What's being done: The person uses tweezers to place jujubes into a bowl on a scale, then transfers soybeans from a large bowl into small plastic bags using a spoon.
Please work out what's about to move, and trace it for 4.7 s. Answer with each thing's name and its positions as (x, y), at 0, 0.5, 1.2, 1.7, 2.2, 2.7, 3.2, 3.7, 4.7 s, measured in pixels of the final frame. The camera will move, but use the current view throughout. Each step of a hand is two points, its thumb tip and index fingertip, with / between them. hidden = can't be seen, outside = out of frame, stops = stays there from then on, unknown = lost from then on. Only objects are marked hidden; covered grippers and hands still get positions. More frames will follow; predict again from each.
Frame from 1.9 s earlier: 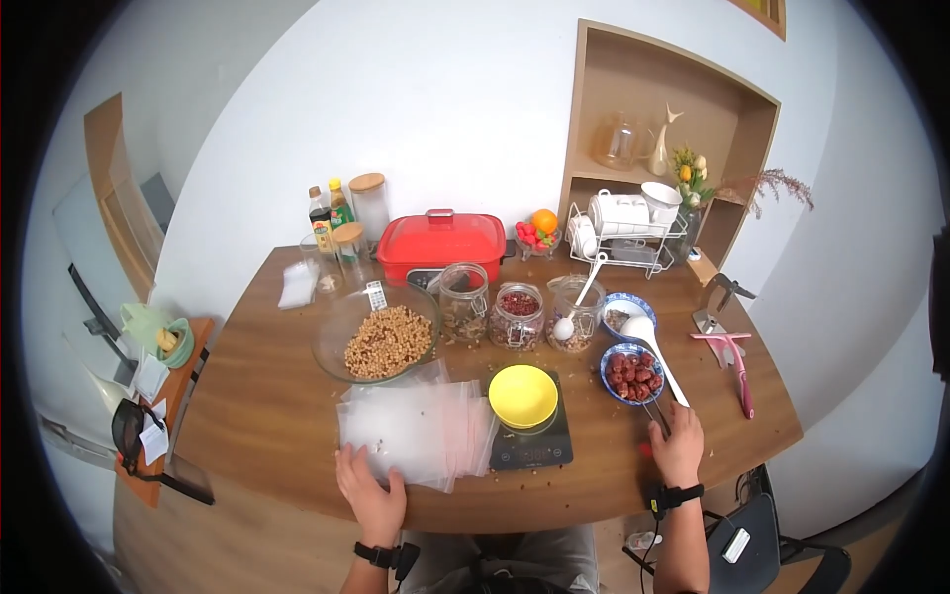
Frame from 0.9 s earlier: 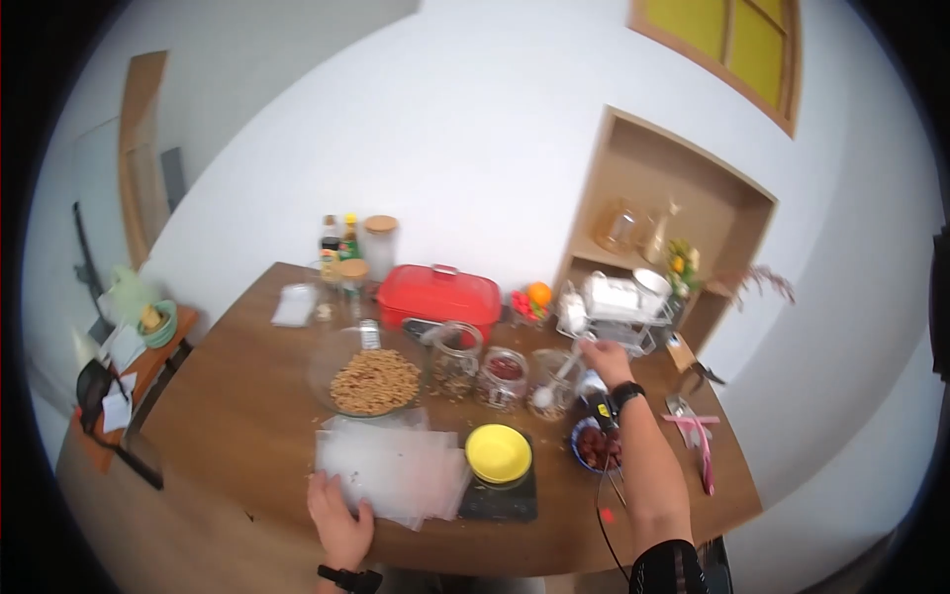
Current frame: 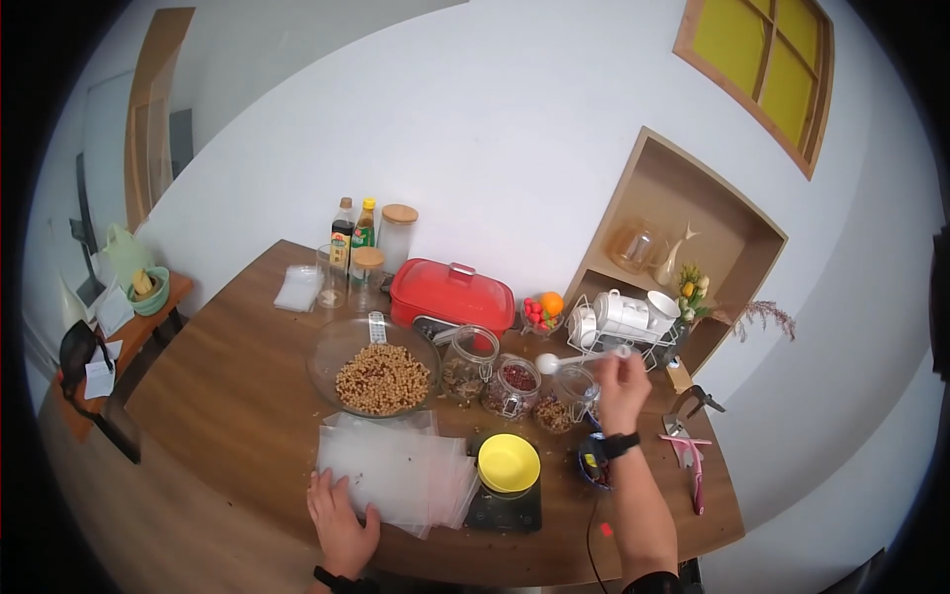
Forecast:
small white measuring spoon: (576, 359) (533, 384) stops
large white ladle: (674, 432) (674, 432) (674, 432) (644, 454) (687, 456) (567, 436) (357, 354) (347, 363) (419, 369)
right hand: (610, 354)/(607, 358) (550, 397)/(558, 400) (646, 476)/(653, 469) (639, 473)/(644, 473) (677, 455)/(677, 444) (610, 455)/(615, 437) (408, 382)/(404, 367) (413, 376)/(412, 367) (459, 361)/(444, 365)

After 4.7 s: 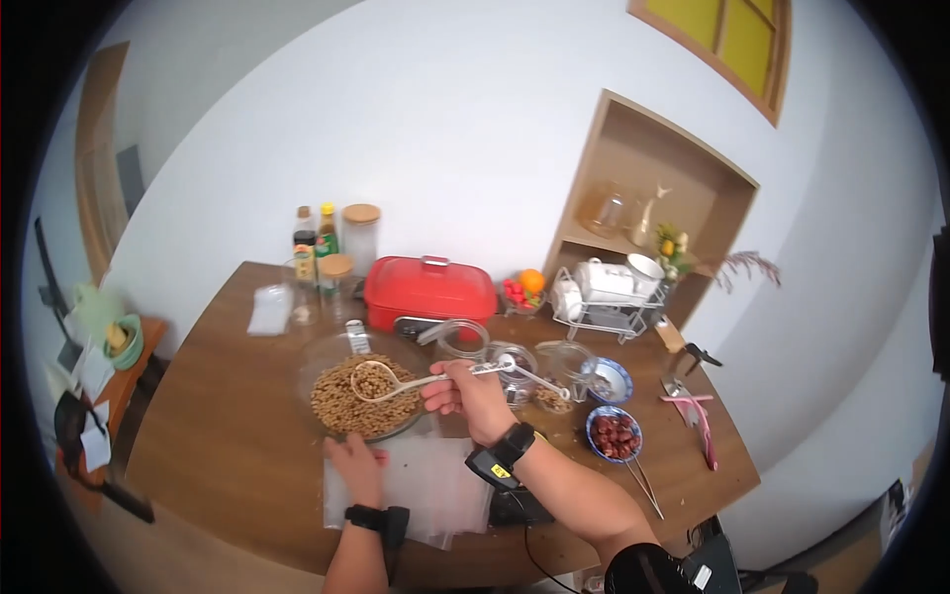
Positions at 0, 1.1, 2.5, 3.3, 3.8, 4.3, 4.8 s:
large white ladle: (413, 383) (624, 354) (393, 355) (394, 359) (393, 396) (384, 385) (554, 333)
left hand: (349, 435)/(341, 433) (348, 432)/(345, 433) (366, 431)/(345, 426) stops
right hand: (451, 363)/(436, 370) (653, 347)/(642, 347) (394, 378)/(389, 367) (393, 381)/(388, 367) (403, 385)/(398, 391) (421, 361)/(409, 370) (608, 313)/(587, 319)

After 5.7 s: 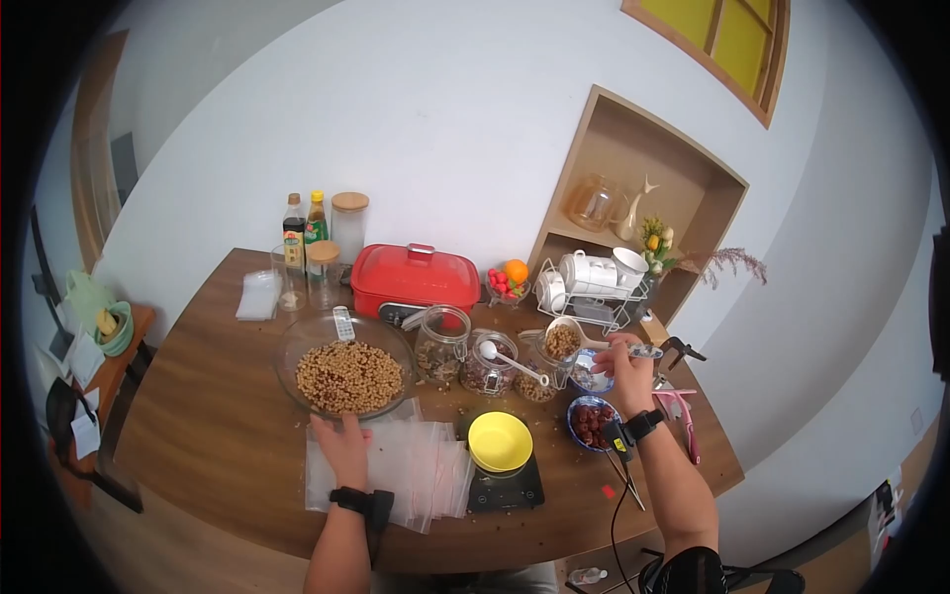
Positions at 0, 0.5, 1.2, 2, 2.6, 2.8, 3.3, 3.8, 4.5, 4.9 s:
large white ladle: (589, 345) (571, 341) (379, 347) (337, 390) (371, 355) (371, 375) (370, 386) (372, 372) (605, 338) (643, 370)
right hand: (616, 340)/(607, 341) (572, 374)/(566, 360) (381, 366)/(377, 354) (355, 409)/(346, 400) (379, 372)/(375, 360) (384, 392)/(379, 382) (398, 364)/(389, 373) (412, 348)/(399, 356) (654, 328)/(636, 331) (684, 361)/(669, 363)

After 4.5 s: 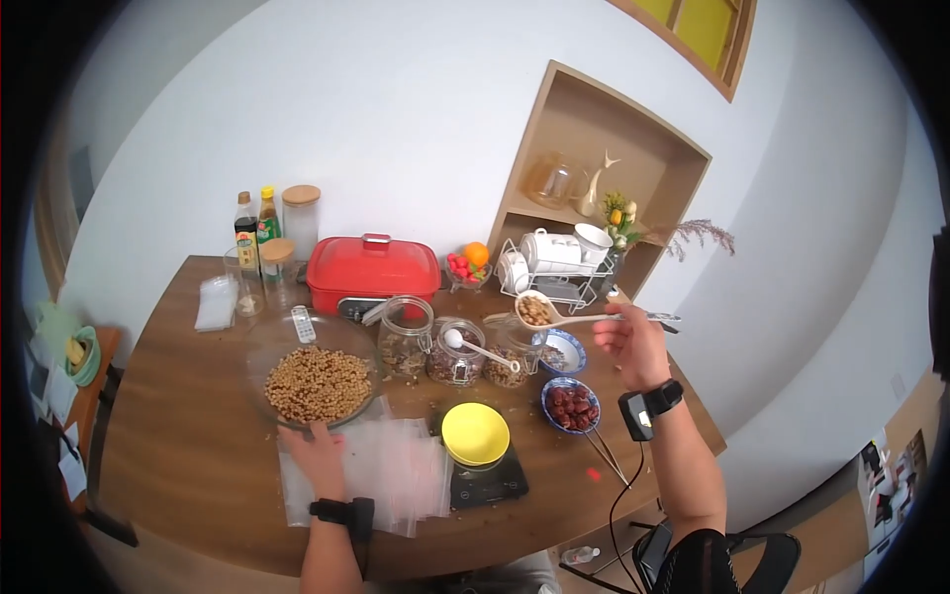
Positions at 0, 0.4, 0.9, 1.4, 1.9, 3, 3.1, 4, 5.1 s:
large white ladle: (576, 318) (617, 348) (604, 357) (579, 329) (560, 339) (325, 360) (323, 355) (316, 384) (575, 324)
right hand: (627, 305)/(608, 309) (659, 337)/(643, 340) (652, 344)/(636, 347) (620, 317)/(605, 321) (586, 331)/(575, 331) (337, 380)/(329, 370) (331, 374)/(326, 364) (348, 355)/(339, 363) (619, 306)/(603, 311)

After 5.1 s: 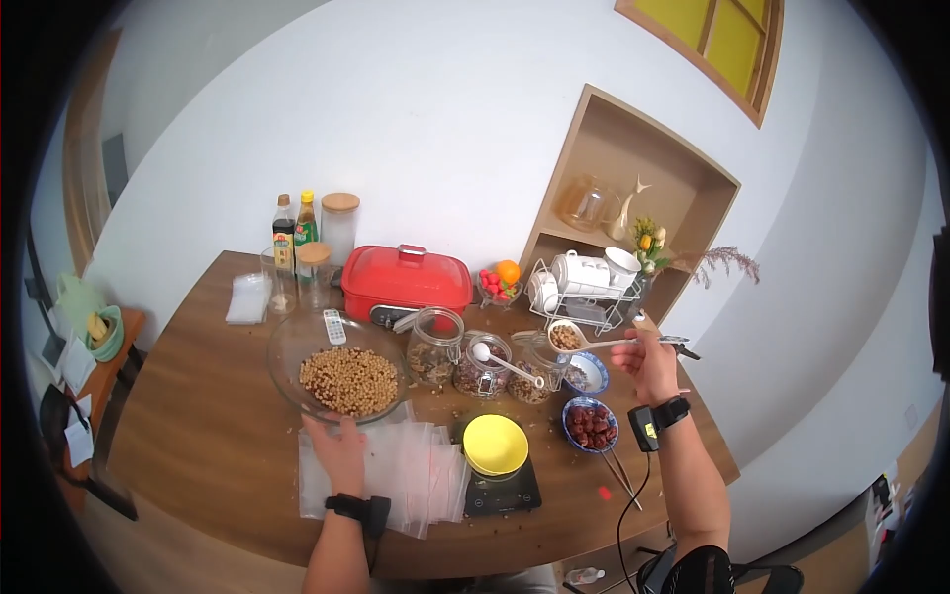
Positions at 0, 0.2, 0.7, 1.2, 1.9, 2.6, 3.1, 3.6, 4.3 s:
large white ladle: (600, 345) (600, 344) (581, 351) (579, 352) (575, 358) stops
right hand: (643, 329)/(627, 334) (637, 331)/(624, 335) (614, 340)/(603, 343) (606, 345)/(596, 348) (592, 358)/(585, 356) (590, 364)/(583, 360) (587, 373)/(580, 369) (588, 370)/(582, 364) (582, 385)/(580, 375)

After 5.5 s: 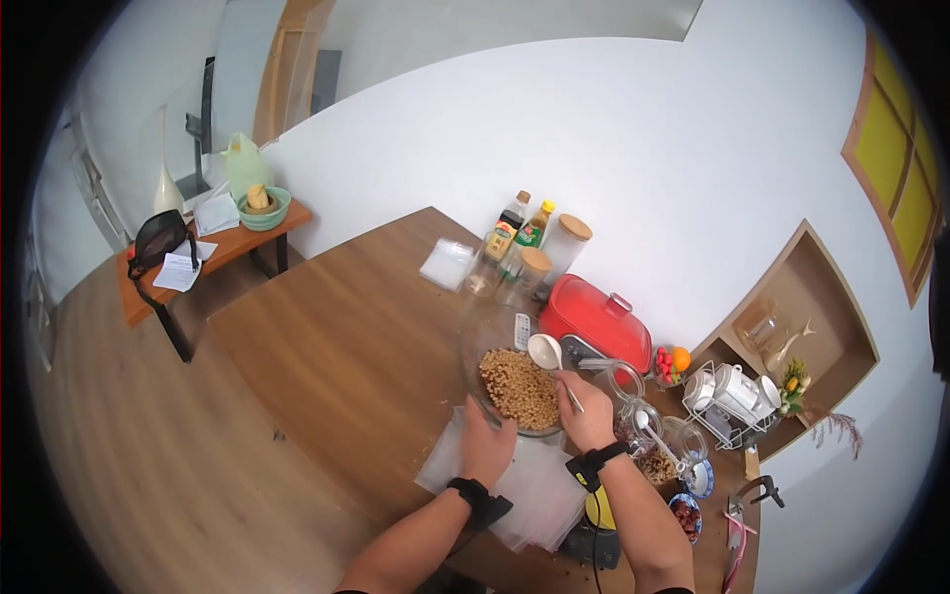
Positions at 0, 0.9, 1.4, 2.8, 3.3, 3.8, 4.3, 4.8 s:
large white ladle: (560, 371) (574, 361) (573, 400) (753, 433) (758, 469) (740, 475) (740, 475) (740, 466)
right hand: (559, 387)/(559, 376) (573, 375)/(572, 363) (594, 398)/(584, 400) (790, 433)/(774, 433) (790, 470)/(777, 469) (778, 476)/(763, 476) (780, 476)/(765, 476) (780, 467)/(765, 466)

